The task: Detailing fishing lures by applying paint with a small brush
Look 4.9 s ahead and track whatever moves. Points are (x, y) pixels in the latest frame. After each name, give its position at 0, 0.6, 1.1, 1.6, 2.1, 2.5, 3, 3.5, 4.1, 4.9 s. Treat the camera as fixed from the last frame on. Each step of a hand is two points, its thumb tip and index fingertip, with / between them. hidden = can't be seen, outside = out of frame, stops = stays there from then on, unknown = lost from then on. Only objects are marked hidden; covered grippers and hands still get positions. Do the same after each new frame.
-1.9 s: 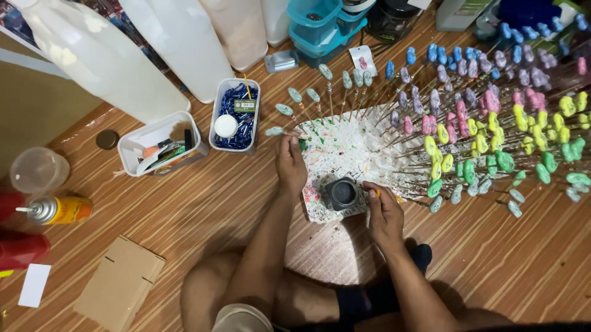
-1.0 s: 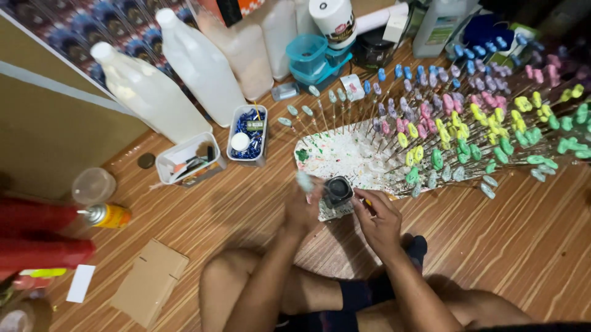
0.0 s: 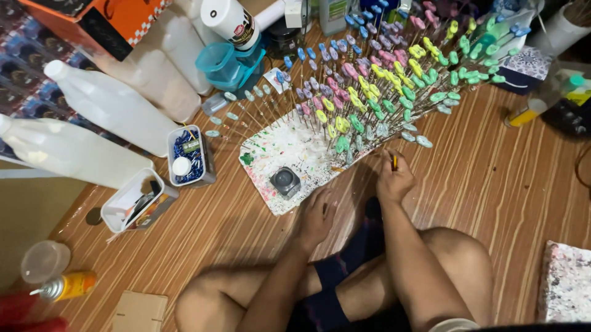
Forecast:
small yellow paintbrush: (394, 162) (390, 160) (385, 156) (378, 155) (383, 156) (385, 162) (385, 168) (383, 168) (388, 169) outside
gray-green lure on a stick: (424, 141) (417, 136) (414, 135) (411, 137) (414, 137) (416, 137) (416, 140) (419, 145) stops
left hand: (335, 204)/(331, 191) (336, 195)/(332, 179) (334, 197)/(331, 180) (333, 201)/(329, 183) (336, 205)/(330, 183) (336, 202)/(331, 180) (332, 201)/(329, 180) (331, 199)/(328, 180) (334, 201)/(326, 179) (585, 289)/outside
right hand: (384, 154)/(389, 151) (381, 150)/(385, 148) (380, 154)/(382, 148) (376, 156)/(375, 148) (376, 155)/(378, 146) (374, 156)/(379, 153) (376, 165)/(379, 162) (374, 167)/(374, 166) (384, 169)/(377, 173) outside/(571, 275)

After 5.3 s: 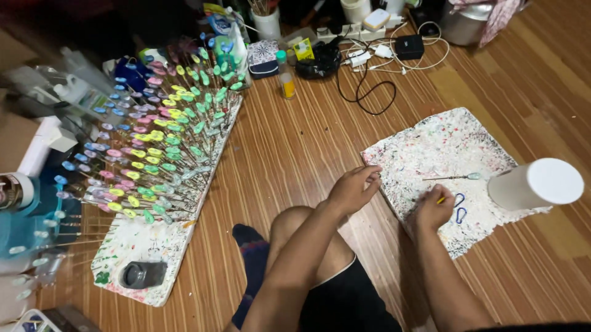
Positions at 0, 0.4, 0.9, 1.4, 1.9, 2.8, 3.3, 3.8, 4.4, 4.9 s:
small yellow paintbrush: (440, 199) (419, 189) (391, 177) (194, 218) (149, 269) (172, 250) (181, 242) (181, 243) (150, 257) (141, 266)
gray-green lure on a stick: (474, 176) (476, 186) (387, 148) (116, 235) (43, 294) outside (7, 318) (16, 311) (6, 316) (0, 324)
left hand: (375, 184)/(381, 170) (359, 181)/(361, 166) (285, 191)/(283, 177) (164, 269)/(163, 257) (138, 286)/(137, 282) (104, 305)/(104, 301) (106, 310)/(108, 304) (108, 307)/(108, 299) (104, 310)/(106, 299) (100, 310)/(102, 299)
right hand: (438, 184)/(438, 186) (450, 188)/(448, 184) (382, 163)/(381, 158) (192, 238)/(191, 233) (150, 286)/(147, 283) (182, 269)/(174, 257) (191, 262)/(184, 250) (192, 261)/(187, 251) (143, 260)/(135, 269) (141, 269)/(138, 270)

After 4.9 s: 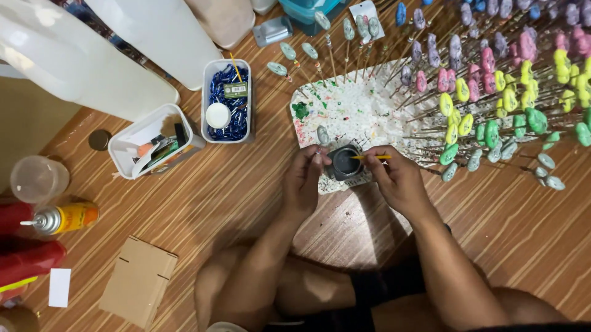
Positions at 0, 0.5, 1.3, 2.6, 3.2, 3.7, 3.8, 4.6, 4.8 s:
small yellow paintbrush: (371, 157) (367, 158) (419, 189) (408, 256) (411, 254) (413, 254) (413, 252) (409, 263) (410, 259)
gray-green lure on a stick: (323, 136) (332, 140) (346, 187) (358, 231) stops
left hand: (317, 157)/(324, 149) (325, 159)/(335, 153) (337, 196)/(347, 205) (346, 233)/(348, 241) (348, 236)/(350, 243) (351, 239)/(352, 247) (351, 238)/(351, 246) stops
right hand: (369, 159)/(365, 156) (363, 162)/(359, 156) (430, 183)/(415, 180) (386, 255)/(382, 254) (388, 251)/(384, 251) (391, 251)/(386, 250) (393, 250)/(388, 247) (387, 259)/(382, 260) (388, 256)/(383, 255)

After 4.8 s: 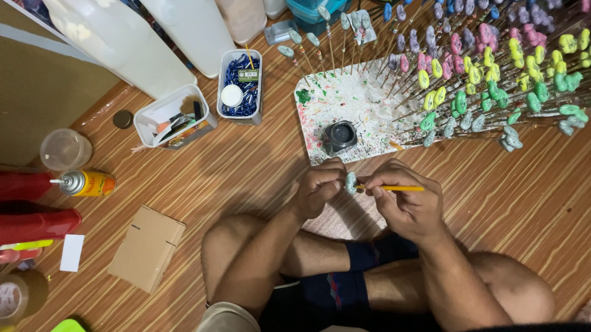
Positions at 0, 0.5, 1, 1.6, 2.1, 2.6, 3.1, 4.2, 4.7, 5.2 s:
small yellow paintbrush: (392, 188) (387, 195) (366, 138) (357, 135) (370, 154) (368, 154) (369, 154) (381, 144) (366, 155) (367, 156)
gray-green lure on a stick: (350, 183) (348, 180) (300, 124) (302, 120) (333, 147) (336, 152) (336, 152) (324, 139) (334, 151) (335, 153)
left hand: (341, 183)/(341, 192) (340, 181)/(340, 190) (305, 151)/(315, 131) (306, 143)/(313, 129) (343, 169)/(350, 164) (348, 170)/(354, 167) (345, 172)/(350, 166) (334, 160)/(340, 151) (347, 171)/(351, 166) (349, 172)/(354, 168)
right hand: (373, 186)/(370, 188) (365, 191)/(365, 198) (366, 138)/(364, 135) (355, 138)/(352, 132) (360, 154)/(358, 149) (357, 151)/(356, 150) (355, 152)/(354, 150) (380, 140)/(373, 140) (358, 158)/(357, 154) (356, 154)/(357, 153)

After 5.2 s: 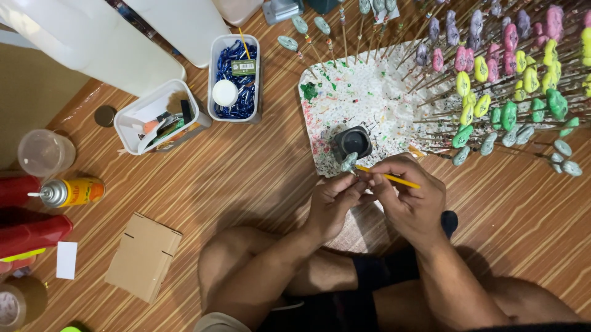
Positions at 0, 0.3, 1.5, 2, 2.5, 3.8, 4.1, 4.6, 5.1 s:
small yellow paintbrush: (389, 176) (395, 171) (381, 149) (378, 146) (383, 181) (378, 184) (368, 192) (372, 181) (390, 123)
gray-green lure on a stick: (349, 161) (349, 163) (308, 134) (320, 137) (343, 165) (343, 167) (343, 164) (313, 144) (254, 115)
left hand: (364, 185)/(370, 179) (365, 185)/(370, 182) (319, 156)/(323, 148) (327, 157)/(335, 143) (359, 181)/(366, 173) (362, 186)/(368, 184) (356, 186)/(361, 185) (333, 166)/(324, 154) (284, 118)/(283, 118)
right hand: (376, 173)/(377, 171) (386, 170)/(382, 166) (379, 150)/(377, 146) (377, 151)/(374, 144) (368, 180)/(367, 175) (364, 179)/(361, 177) (352, 185)/(348, 183) (354, 178)/(352, 176) (387, 141)/(382, 127)

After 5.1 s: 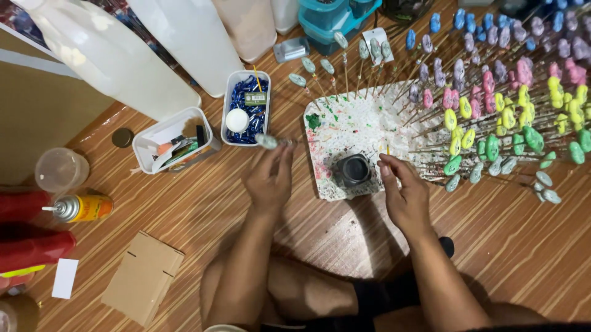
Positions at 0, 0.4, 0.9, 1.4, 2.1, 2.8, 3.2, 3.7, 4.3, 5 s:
small yellow paintbrush: (388, 152) (383, 156) (377, 162) (376, 164) (377, 172) (457, 212) (518, 242) outside outside outside
gray-green lure on a stick: (266, 141) (285, 101) (288, 99) (288, 93) (289, 97) (296, 87) hidden hidden hidden hidden
left hand: (293, 145)/(291, 145) (300, 109)/(300, 107) (303, 104)/(303, 103) (305, 103)/(304, 100) (311, 109)/(306, 104) (331, 177)/(331, 172) (438, 232)/(440, 224) outside outside outside
right hand: (386, 168)/(380, 156) (394, 164)/(376, 155) (392, 164)/(373, 157) (392, 166)/(372, 157) (377, 177)/(371, 168) (399, 198)/(394, 191) (508, 239)/(507, 221) outside outside outside

